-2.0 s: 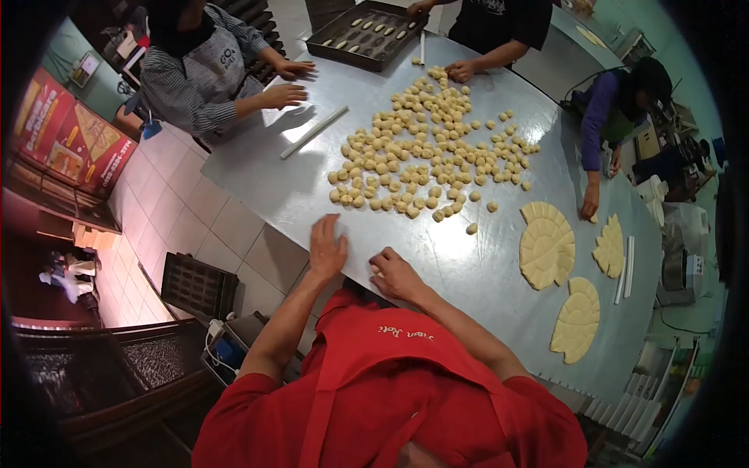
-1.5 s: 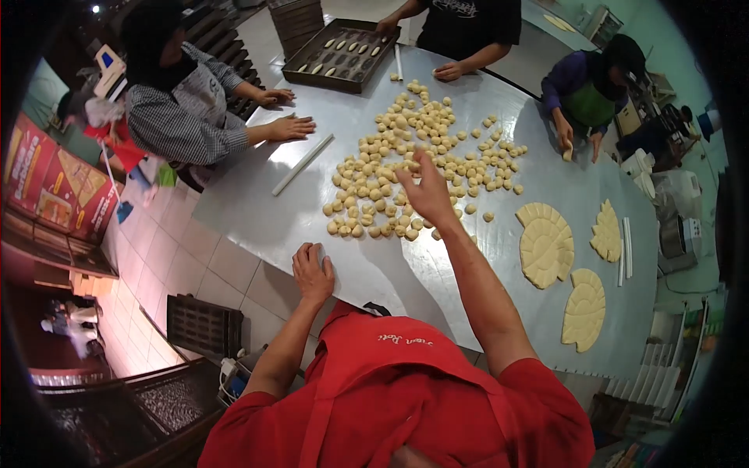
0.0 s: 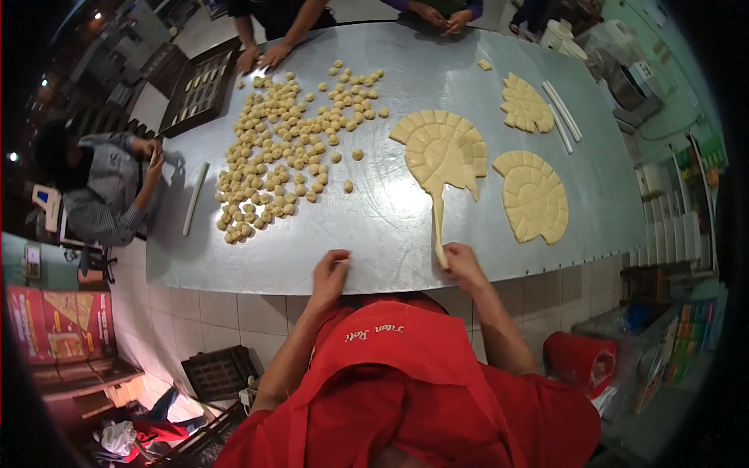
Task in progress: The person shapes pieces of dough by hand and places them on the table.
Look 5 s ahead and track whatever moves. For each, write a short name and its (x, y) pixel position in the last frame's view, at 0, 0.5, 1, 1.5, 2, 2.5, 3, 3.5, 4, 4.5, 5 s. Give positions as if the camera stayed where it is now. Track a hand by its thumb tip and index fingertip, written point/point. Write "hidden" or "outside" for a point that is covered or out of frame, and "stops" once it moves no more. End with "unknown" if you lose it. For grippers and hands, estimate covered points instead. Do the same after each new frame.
long strip of dough: (439, 228) (328, 267) (302, 255) (296, 232) (294, 245) (292, 257) (291, 268) hidden hidden hidden hidden
small curved piece of dough: hidden hidden (350, 211) (350, 211) (350, 211) (350, 211) (350, 211) (350, 211) (345, 226) (333, 243) (364, 274)
left hand: (347, 263)/(349, 254) (313, 245)/(310, 239) (292, 244)/(297, 243) (282, 217)/(290, 229) (285, 269)/(283, 260) (296, 269)/(299, 260) (299, 276)/(294, 257) (243, 265)/(233, 254) (260, 257)/(251, 244) (323, 226)/(330, 235) (304, 245)/(300, 250)
right hand: (439, 250)/(435, 256) (346, 283)/(350, 284) (305, 260)/(296, 232) (289, 240)/(292, 230) (390, 253)/(387, 241) (379, 257)/(373, 253) (358, 249)/(357, 238) (218, 234)/(209, 211) (347, 231)/(345, 218) (328, 242)/(327, 229) (361, 284)/(360, 283)

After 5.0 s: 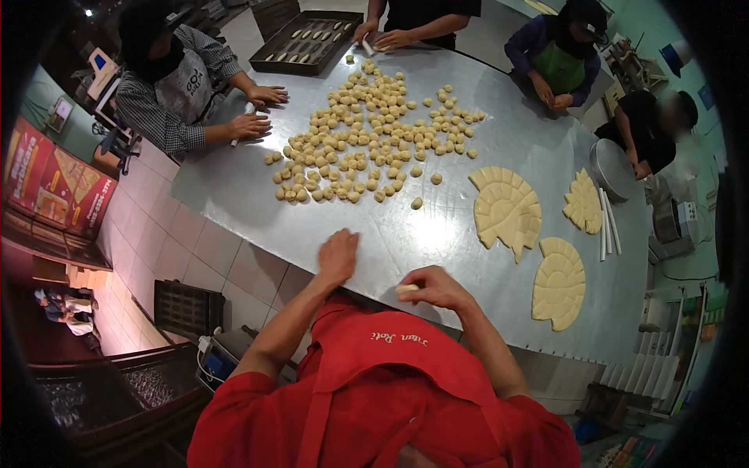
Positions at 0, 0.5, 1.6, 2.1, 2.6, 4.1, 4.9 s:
small piece of dough: hidden hidden hidden (490, 241) (422, 289) hidden (334, 196)
left hand: (357, 236)/(349, 239) (361, 226)/(371, 217) (292, 174)/(288, 159) (282, 197)/(274, 183) (405, 268)/(405, 255) (407, 238)/(416, 227) (295, 235)/(289, 221)
right hand: (402, 296)/(399, 295) (412, 246)/(411, 242) (375, 245)/(387, 227) (486, 241)/(499, 249) (424, 278)/(429, 272) (442, 258)/(442, 256) (330, 199)/(334, 189)

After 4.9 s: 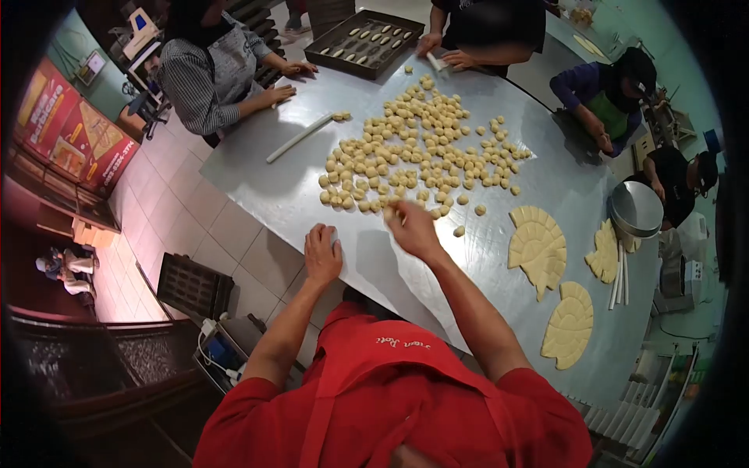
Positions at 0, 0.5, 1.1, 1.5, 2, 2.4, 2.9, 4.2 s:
small piece of dough: hidden hidden (509, 258) (440, 291) (457, 290) (448, 318) hidden hidden
left hand: (337, 244)/(332, 228) (339, 243)/(336, 228) (350, 247)/(351, 234) (435, 282)/(440, 277) (457, 275)/(448, 282) (420, 256)/(410, 259) (422, 249)/(433, 240) (401, 277)/(398, 266)
right hand: (386, 217)/(389, 207) (424, 267)/(437, 252) (501, 254)/(503, 261) (440, 291)/(442, 278) (456, 292)/(457, 284) (456, 313)/(446, 312) (439, 275)/(438, 271) (474, 322)/(481, 310)

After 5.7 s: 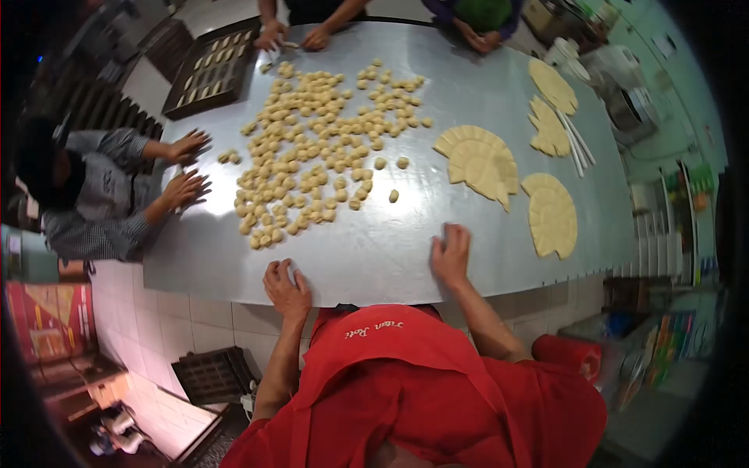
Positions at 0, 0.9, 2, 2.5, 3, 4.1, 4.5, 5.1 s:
small piece of dough: (506, 202) (519, 204) (415, 306) hidden hidden hidden hidden hidden
left hand: (296, 273)/(287, 261) (317, 277)/(305, 264) (369, 251)/(367, 264) (348, 259)/(349, 242) (306, 280)/(292, 258) (302, 241)/(295, 223) (573, 347)/(584, 328) (466, 266)/(459, 251)
right hand: (438, 238)/(446, 225) (510, 193)/(517, 201) (410, 289)/(395, 291) (367, 275)/(363, 273) (340, 271)/(337, 251) (472, 224)/(490, 217) (491, 178)/(501, 185) (455, 288)/(450, 275)

